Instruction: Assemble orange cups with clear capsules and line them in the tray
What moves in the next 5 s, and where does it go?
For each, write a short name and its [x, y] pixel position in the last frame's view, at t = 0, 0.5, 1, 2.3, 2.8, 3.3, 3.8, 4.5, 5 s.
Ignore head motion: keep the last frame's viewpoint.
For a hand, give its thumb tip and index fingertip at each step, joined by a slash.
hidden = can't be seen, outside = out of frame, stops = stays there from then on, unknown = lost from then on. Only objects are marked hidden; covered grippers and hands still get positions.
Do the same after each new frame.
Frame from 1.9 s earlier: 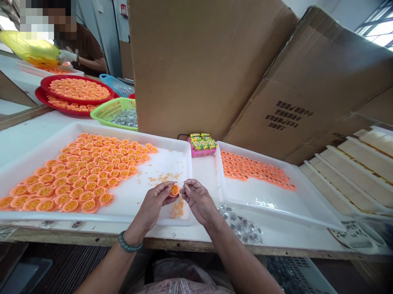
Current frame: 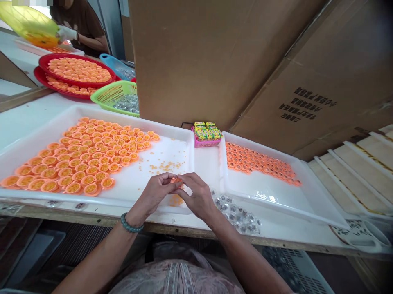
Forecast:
orange cup: [174, 180] [175, 181] [175, 182] [177, 186] [179, 184] [250, 168] hidden hidden hidden
left hand: [183, 182]/[183, 180] [182, 183]/[183, 179] [184, 184]/[184, 180] [183, 186]/[182, 185] [187, 189]/[178, 173] [186, 186]/[181, 173] [185, 181]/[180, 176] [184, 182]/[182, 178] [171, 180]/[172, 176]
right hand: [179, 192]/[175, 177] [179, 190]/[175, 176] [179, 191]/[174, 177] [177, 192]/[176, 182] [182, 183]/[179, 182] [249, 164]/[244, 168] unknown

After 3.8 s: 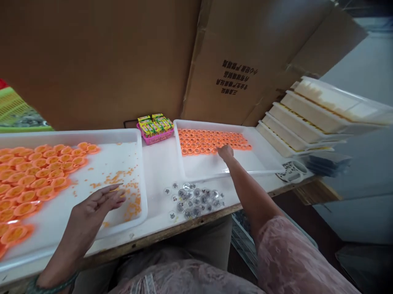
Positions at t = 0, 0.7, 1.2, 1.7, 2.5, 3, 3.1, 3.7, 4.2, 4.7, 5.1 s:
orange cup: [15, 235] [15, 235] [15, 235] [24, 229] [65, 212] [81, 191] [86, 191] [97, 192] [103, 199] [107, 196] [107, 197]
left hand: [119, 192]/[120, 186] [117, 194]/[121, 188] [93, 200]/[101, 192] [18, 235]/[17, 231] [21, 211]/[29, 203] [56, 196]/[70, 192] [67, 196]/[77, 192] [77, 196]/[90, 189] [96, 192]/[99, 194] [92, 191]/[106, 191] [99, 196]/[107, 193]

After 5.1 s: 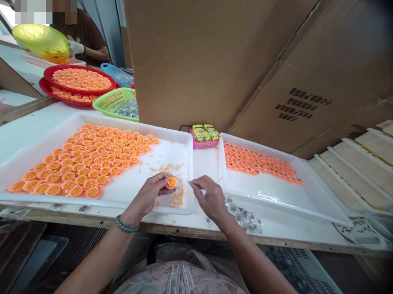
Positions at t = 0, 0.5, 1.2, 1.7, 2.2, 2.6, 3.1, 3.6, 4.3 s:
clear capsule: hidden hidden hidden [206, 199] [204, 191] [189, 181] [184, 181] [175, 178] hidden
left hand: [172, 179]/[174, 179] [172, 179]/[172, 178] [171, 178]/[173, 179] [176, 180]/[173, 180] [176, 180]/[174, 179] [175, 180]/[174, 179] [175, 181]/[173, 178] [177, 183]/[177, 179] [178, 186]/[179, 181]
right hand: [194, 186]/[189, 187] [180, 185]/[176, 186] [186, 181]/[183, 178] [207, 201]/[206, 201] [205, 192]/[202, 190] [190, 184]/[187, 178] [185, 182]/[183, 179] [179, 181]/[174, 176] [177, 192]/[170, 181]

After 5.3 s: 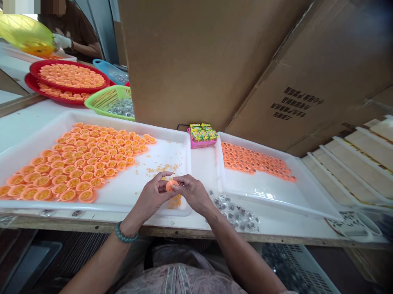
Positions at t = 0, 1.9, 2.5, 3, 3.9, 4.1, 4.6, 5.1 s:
orange cup: hidden hidden [142, 147] [158, 164] [165, 179] stops
left hand: [179, 191]/[173, 175] [179, 186]/[178, 181] [169, 180]/[168, 190] [149, 172]/[150, 168] [165, 174]/[169, 173] [164, 174]/[168, 174] [166, 175]/[171, 175] [166, 174]/[170, 176]
right hand: [177, 187]/[174, 181] [248, 150]/[248, 148] [143, 153]/[139, 148] [160, 168]/[156, 161] [172, 178]/[164, 176] [177, 172]/[171, 171] [170, 169]/[169, 173] [169, 171]/[169, 173]

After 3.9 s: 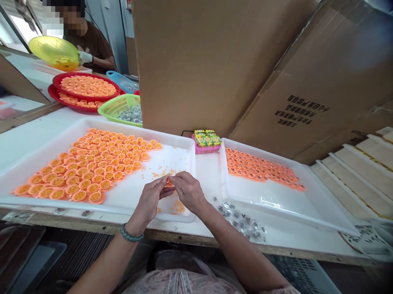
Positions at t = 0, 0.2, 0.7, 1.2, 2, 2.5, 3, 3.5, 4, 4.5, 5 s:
clear capsule: hidden hidden hidden hidden hidden hidden hidden [205, 195] [204, 189] [208, 182] [176, 186]
left hand: [170, 177]/[173, 177] [169, 177]/[173, 178] [171, 179]/[175, 179] [171, 177]/[174, 180] [175, 181]/[172, 180] [177, 183]/[173, 182] [176, 182]/[174, 184] [177, 182]/[175, 183] [177, 182]/[175, 184] [178, 185]/[177, 185] [177, 185]/[179, 185]
right hand: [176, 182]/[168, 180] [181, 177]/[176, 175] [175, 173]/[174, 177] [173, 175]/[173, 177] [214, 187]/[209, 185] [217, 203]/[211, 201] [208, 197]/[205, 196] [207, 196]/[204, 194] [208, 190]/[203, 184] [208, 182]/[208, 184] [182, 188]/[177, 185]

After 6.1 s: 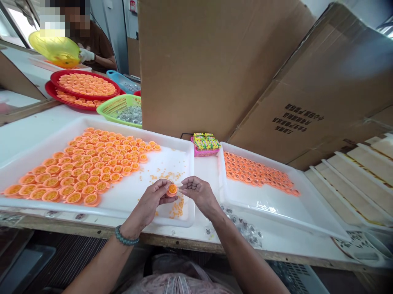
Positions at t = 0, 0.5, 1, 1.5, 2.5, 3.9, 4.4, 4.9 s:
left hand: [173, 184]/[174, 187] [173, 184]/[176, 185] [179, 194]/[182, 186] [179, 195]/[178, 191] [180, 192]/[179, 189] [182, 201]/[179, 186] [180, 200]/[181, 186] [179, 197]/[182, 188]
right hand: [181, 190]/[184, 184] [179, 189]/[177, 186] [176, 190]/[177, 188] [175, 189]/[176, 190] [176, 197]/[171, 187] [178, 193]/[175, 193] [180, 200]/[176, 185] [180, 194]/[177, 185]

